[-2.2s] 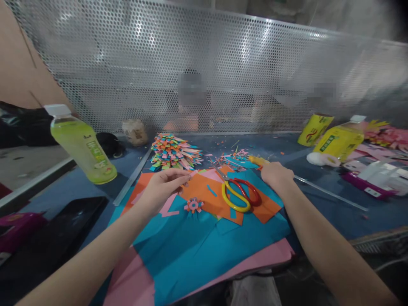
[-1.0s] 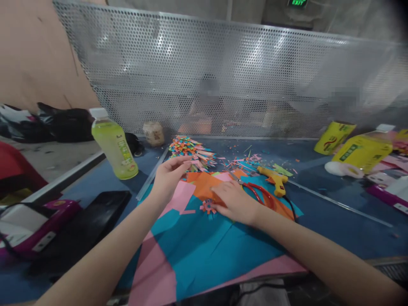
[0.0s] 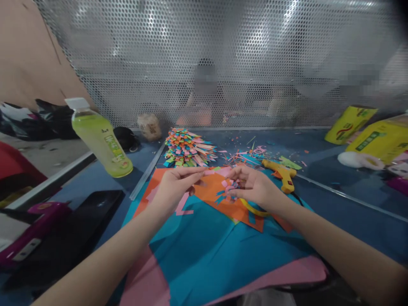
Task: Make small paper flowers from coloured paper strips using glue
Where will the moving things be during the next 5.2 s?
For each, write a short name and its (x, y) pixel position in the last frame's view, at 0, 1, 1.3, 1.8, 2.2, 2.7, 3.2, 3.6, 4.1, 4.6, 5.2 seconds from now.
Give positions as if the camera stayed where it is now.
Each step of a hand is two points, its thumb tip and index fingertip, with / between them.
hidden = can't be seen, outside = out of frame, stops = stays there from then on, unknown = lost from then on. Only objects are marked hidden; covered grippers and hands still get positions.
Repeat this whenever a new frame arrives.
pink and blue paper flower: (231, 184) (231, 186) (231, 187) (231, 187) (231, 186) (232, 185) (232, 183) (234, 193) (233, 194) stops
pink paper strip: (210, 173) (218, 181) (219, 185) (218, 187) (216, 185) (216, 184) (217, 186) hidden hidden hidden hidden
left hand: (206, 174)/(207, 171) (214, 181)/(214, 182) (216, 184)/(217, 187) (220, 188)/(220, 190) (219, 187)/(219, 187) (218, 186)/(219, 181) (211, 176)/(213, 178) (223, 191)/(220, 183) (226, 195)/(223, 183) stops
right hand: (227, 193)/(230, 180) (232, 194)/(235, 182) (233, 194)/(235, 183) (232, 195)/(235, 182) (233, 193)/(236, 180) (234, 192)/(237, 179) (243, 188)/(236, 190) (244, 205)/(238, 208) (243, 212)/(238, 213) stops

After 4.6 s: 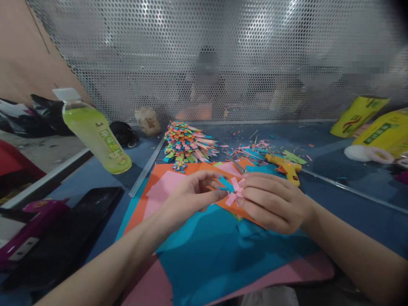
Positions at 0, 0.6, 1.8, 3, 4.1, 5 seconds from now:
pink and blue paper flower: (237, 192) (236, 193) (231, 180) (232, 178) (231, 202) (219, 176)
pink paper strip: hidden hidden (217, 178) (217, 179) (229, 223) (228, 191)
left hand: (229, 192)/(226, 181) (229, 194)/(225, 180) (218, 180)/(216, 167) (214, 175)/(212, 167) (226, 201)/(226, 186) (213, 178)/(211, 175)
right hand: (246, 210)/(241, 210) (246, 209)/(242, 211) (232, 185)/(235, 169) (234, 185)/(234, 174) (235, 190)/(224, 191) (243, 171)/(234, 170)

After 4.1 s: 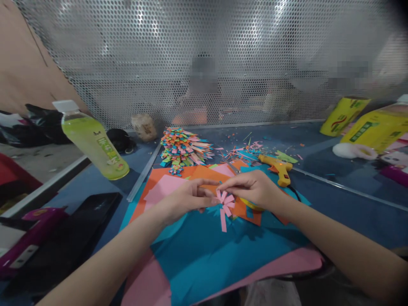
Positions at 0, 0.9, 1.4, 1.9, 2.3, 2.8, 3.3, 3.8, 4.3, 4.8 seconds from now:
yellow hot glue gun: (279, 167) (279, 167) (274, 164) (274, 163) (270, 135) (239, 149) (234, 152) stops
pink and blue paper flower: (225, 202) (213, 178) (210, 173) (213, 176) (211, 173) (202, 172) (201, 171) (200, 170) (200, 171) (197, 166)
pink paper strip: (223, 222) (222, 192) (220, 184) (223, 188) (222, 183) (213, 181) (213, 180) (212, 179) (212, 180) (208, 173)
left hand: (220, 201)/(221, 187) (207, 180)/(205, 178) (204, 175)/(202, 174) (208, 177)/(205, 177) (205, 177)/(202, 175) (200, 172)/(197, 175) (199, 170)/(195, 173) (198, 171)/(196, 173) (199, 171)/(196, 173) (193, 168)/(191, 169)
right hand: (228, 191)/(218, 192) (235, 172)/(228, 172) (262, 157)/(275, 169) (261, 163)/(272, 170) (266, 145)/(275, 142) (249, 162)/(253, 150) (246, 164)/(249, 154) stops

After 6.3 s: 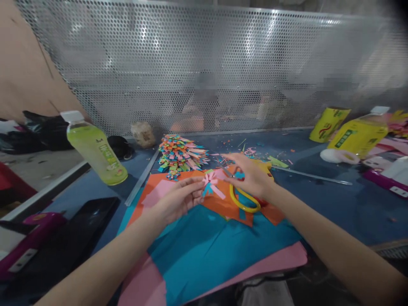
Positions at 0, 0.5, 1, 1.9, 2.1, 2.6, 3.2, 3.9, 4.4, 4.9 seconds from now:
pink and blue paper flower: (210, 183) (218, 182) (216, 185) (222, 197) (222, 197) (223, 196) (223, 195) (222, 196) (218, 193) (219, 193)
left hand: (204, 185)/(204, 182) (189, 172)/(190, 167) (202, 193)/(209, 172) (214, 206)/(221, 197) (211, 204)/(218, 195) (208, 204)/(217, 201) (205, 200)/(212, 199) (206, 201)/(216, 198) (203, 196)/(207, 182) (206, 184)/(204, 176)
right hand: (226, 177)/(222, 157) (222, 183)/(223, 185) (220, 187)/(224, 190) (240, 200)/(228, 201) (241, 200)/(230, 200) (239, 201)/(229, 198) (238, 200)/(230, 195) (237, 199)/(230, 196) (228, 197)/(228, 196) (223, 191)/(229, 197)

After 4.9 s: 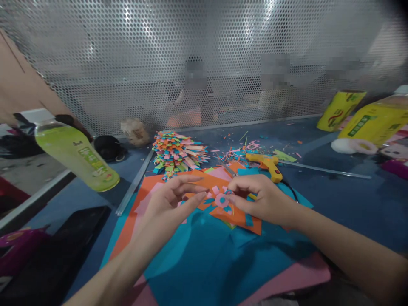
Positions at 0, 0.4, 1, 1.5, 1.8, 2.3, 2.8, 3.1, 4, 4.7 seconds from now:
left hand: (206, 192)/(202, 180) (204, 193)/(203, 184) (209, 197)/(205, 187) (208, 196)/(206, 187) (208, 196)/(206, 188) (210, 203)/(211, 189) (212, 206)/(212, 187) (212, 209)/(212, 188) (213, 208)/(213, 186) (215, 210)/(216, 190)
right hand: (226, 198)/(234, 205) (227, 199)/(233, 207) (228, 200)/(232, 206) (228, 199)/(233, 205) (227, 199)/(232, 205) (245, 206)/(230, 197) (242, 212)/(230, 202) (240, 215)/(230, 203) (239, 215)/(230, 202) (243, 217)/(230, 204)

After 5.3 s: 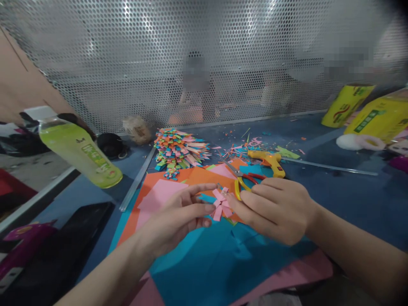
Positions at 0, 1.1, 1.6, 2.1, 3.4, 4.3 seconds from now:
left hand: (216, 208)/(217, 187) (212, 204)/(217, 187) (211, 203)/(217, 191) (209, 203)/(218, 185) (208, 201)/(213, 183) (206, 197)/(207, 177)
right hand: (241, 213)/(228, 204) (225, 202)/(229, 208) (223, 200)/(231, 208) (222, 201)/(230, 208) (224, 199)/(234, 207) (224, 196)/(231, 205)

